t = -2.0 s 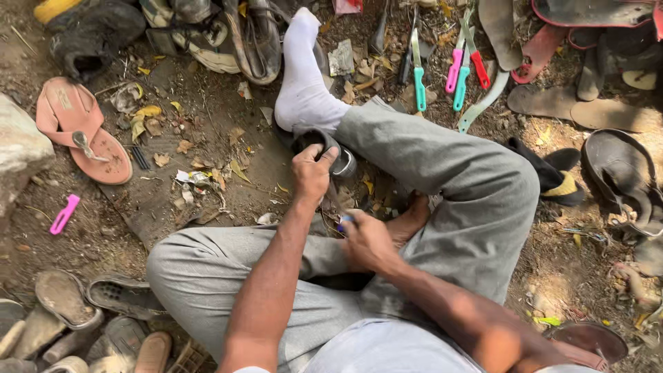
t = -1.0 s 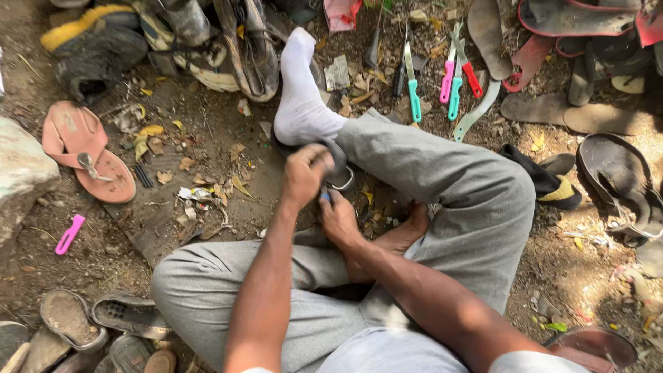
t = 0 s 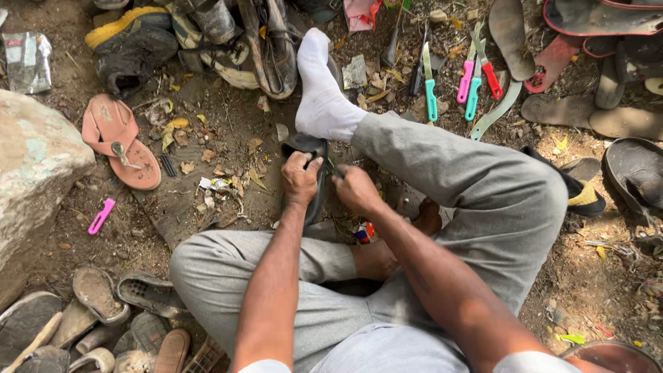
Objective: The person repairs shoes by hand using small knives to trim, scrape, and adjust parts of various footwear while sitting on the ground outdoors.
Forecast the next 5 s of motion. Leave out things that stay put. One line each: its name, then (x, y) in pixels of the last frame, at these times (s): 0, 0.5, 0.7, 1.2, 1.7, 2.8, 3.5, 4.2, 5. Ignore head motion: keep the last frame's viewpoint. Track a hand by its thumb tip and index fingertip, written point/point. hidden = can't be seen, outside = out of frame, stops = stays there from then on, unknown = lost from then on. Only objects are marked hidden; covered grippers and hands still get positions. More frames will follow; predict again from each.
blue-handled knife: (334, 169) (340, 191) (346, 180) (339, 220) (330, 240) (346, 219) (333, 164) (322, 180) (363, 189)
black leather shoe: (308, 171) (311, 179) (312, 176) (316, 175) (311, 174) (316, 154) (290, 160) (292, 159) (308, 157)
left hand: (320, 158)/(313, 159) (312, 154)/(311, 155) (313, 153)/(313, 154) (308, 150)/(312, 151) (306, 149)/(304, 145) (320, 160)/(319, 155) (312, 164)/(294, 160) (303, 170)/(297, 180) (345, 179)/(321, 168)
right hand: (335, 177)/(335, 172) (345, 202)/(347, 199) (347, 193)/(349, 187) (342, 229)/(341, 226) (335, 252)/(337, 248) (348, 232)/(351, 230) (350, 187)/(343, 165) (340, 195)/(324, 182) (375, 203)/(368, 185)

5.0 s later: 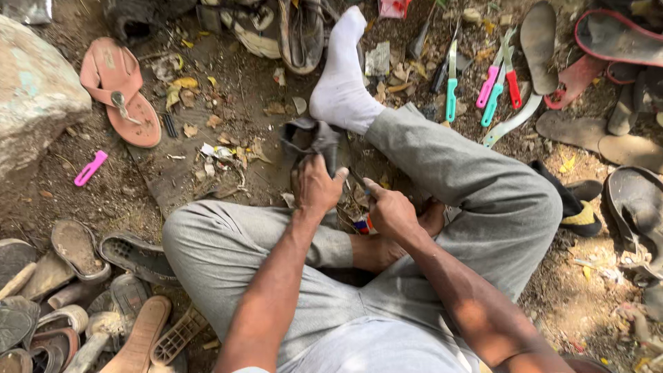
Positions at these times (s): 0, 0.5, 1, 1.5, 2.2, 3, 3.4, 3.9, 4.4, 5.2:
blue-handled knife: (363, 184) (358, 160) (361, 171) (351, 180) (342, 176) (348, 169) (360, 175) (336, 180) (346, 165) (348, 174)
black leather shoe: (311, 145) (302, 139) (3, 212) (31, 308) (23, 164) hidden hidden hidden hidden hidden
dusty brown shoe: (301, 34) (301, 34) (301, 34) (301, 34) (301, 34) (301, 34) (301, 34) (301, 34) (267, 148) (283, 173)
left hand: (345, 173)/(322, 158) (301, 158)/(301, 161) (81, 234)/(74, 221) outside (152, 164)/(140, 151) (324, 170)/(313, 178) (168, 269)/(156, 241) (272, 65)/(257, 73) (312, 163)/(318, 171) (257, 179)/(250, 181)
right hand: (374, 201)/(368, 182) (373, 178)/(366, 159) (372, 189)/(367, 168) (361, 195)/(356, 177) (352, 190)/(357, 183) (353, 190)/(357, 180) (364, 192)/(366, 181) (339, 193)/(342, 184) (349, 184)/(349, 177) (352, 196)/(354, 184)

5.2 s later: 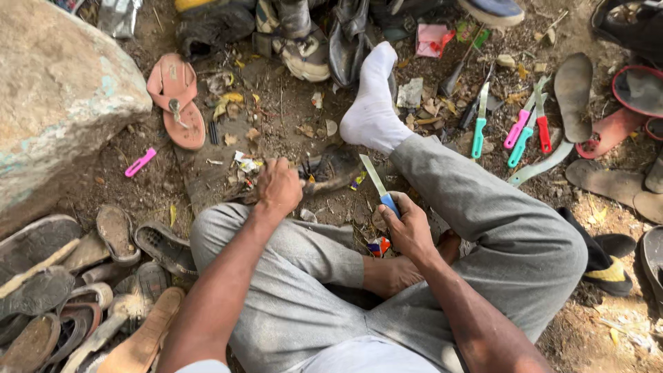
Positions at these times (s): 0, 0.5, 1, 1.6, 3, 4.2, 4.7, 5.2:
blue-handled knife: (380, 186) (334, 146) (329, 152) (357, 163) (351, 180) (349, 188) (336, 205) (334, 210)
dusty brown shoe: (319, 173) (318, 181) (321, 183) (337, 161) (334, 164) (344, 165) (348, 161) (347, 168)
crumpled dark cloth: hidden hidden (203, 63) outside stops
left hand: (296, 183)/(290, 184) (313, 169)/(311, 170) (191, 68)/(193, 67) (316, 180)/(313, 179) (336, 171)/(331, 179) (338, 171)/(337, 171) (341, 170)/(339, 167) (341, 171)/(341, 166)
right hand: (382, 207)/(385, 197) (340, 159)/(345, 154) (345, 169)/(341, 162) (361, 171)/(362, 163) (362, 207)/(364, 198) (349, 191)/(350, 197) (335, 211)/(337, 211) (330, 222)/(332, 227)

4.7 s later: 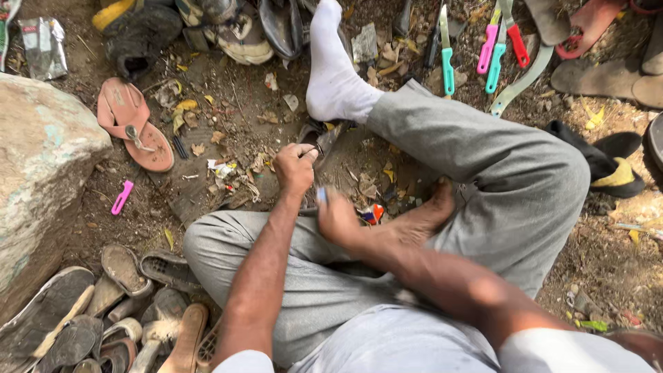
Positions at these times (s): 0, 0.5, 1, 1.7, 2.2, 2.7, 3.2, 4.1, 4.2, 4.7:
blue-handled knife: (320, 193) (321, 198) (344, 196) (364, 166) (358, 169) (343, 162) (343, 166) (321, 142) (319, 144) (321, 138)
dusty brown shoe: (317, 147) (320, 154) (329, 159) (302, 166) (297, 165) (304, 167) (302, 164) (281, 155) (281, 155) (290, 156)
left hand: (315, 156)/(312, 154) (316, 158)/(315, 151) (320, 175)/(326, 164) (352, 154)/(346, 153) (343, 144)/(337, 143) (332, 142)/(329, 144) (322, 131)/(322, 137) (329, 187)/(332, 181) (330, 183)/(332, 179) (279, 146)/(267, 133)
right hand: (321, 199)/(323, 198) (320, 210)/(324, 214) (345, 204)/(345, 212) (365, 171)/(365, 170) (363, 177)/(365, 182) (345, 171)/(348, 170) (346, 176)/(348, 174) (321, 161)/(339, 167) (320, 163)/(340, 167) (328, 163)/(331, 162)

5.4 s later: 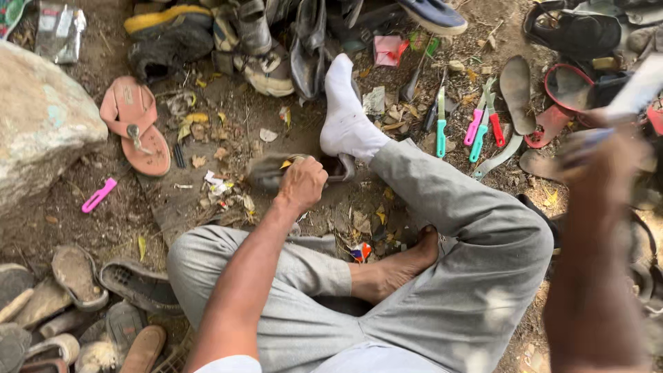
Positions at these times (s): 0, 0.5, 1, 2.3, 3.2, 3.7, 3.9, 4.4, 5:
blue-handled knife: (590, 138) (356, 193) (329, 187) (338, 227) (356, 213) (337, 213) (329, 239) (311, 160) (316, 180)
dusty brown shoe: (298, 170) (297, 175) (299, 177) (324, 174) (323, 163) (317, 169) (304, 168) (289, 182) (297, 192)
worn brown insole: (634, 91) (618, 173) stops
left hand: (318, 175)/(316, 180) (322, 158)/(317, 159) (321, 159)/(315, 156) (337, 153)/(326, 161) (316, 144)/(322, 152) (296, 141)/(309, 141) (312, 158)/(297, 156) (301, 165)/(288, 161) (297, 167)/(292, 169)
right hand: (483, 130)/(478, 129) (362, 205)/(358, 209) (329, 192)/(332, 196) (343, 229)/(342, 231) (359, 223)/(356, 232) (339, 217)/(342, 223) (343, 249)/(347, 250) (329, 175)/(319, 160) (332, 199)/(325, 182)

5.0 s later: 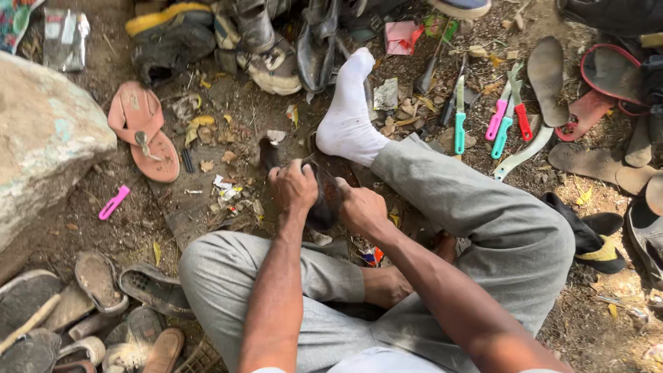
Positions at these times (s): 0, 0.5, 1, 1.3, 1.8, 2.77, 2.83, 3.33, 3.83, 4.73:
blue-handled knife: (327, 177) (331, 194) (357, 187) (325, 183) (327, 198) (389, 187) (391, 158) (382, 171) (348, 174) (365, 170)
dusty brown shoe: (308, 189) (294, 194) (285, 196) (285, 195) (284, 202) hidden hidden hidden hidden hidden
detached brown shoe sole: (334, 169) (334, 169) (334, 169) (334, 169) (334, 169) (334, 169) (334, 169) (320, 189) hidden hidden
dusty black loafer: (317, 48) (317, 48) (317, 48) (317, 48) (317, 48) (317, 48) (317, 48) (317, 48) (317, 48) (274, 172)
left hand: (307, 162)/(302, 164) (301, 168)/(295, 169) (293, 168)/(285, 168) (293, 175)/(282, 172) (294, 178)/(282, 174) (496, 179)/(498, 194) (431, 173)/(426, 178) (301, 197)/(308, 207) (233, 124)/(251, 118) (293, 184)/(285, 182)
right hand: (344, 197)/(337, 178) (351, 208)/(339, 193) (375, 209)/(368, 190) (329, 191)/(324, 181) (338, 207)/(327, 193) (389, 192)/(388, 178) (398, 186)/(398, 171) (384, 191)/(385, 176) (360, 195)/(360, 179) (370, 192)/(368, 177)

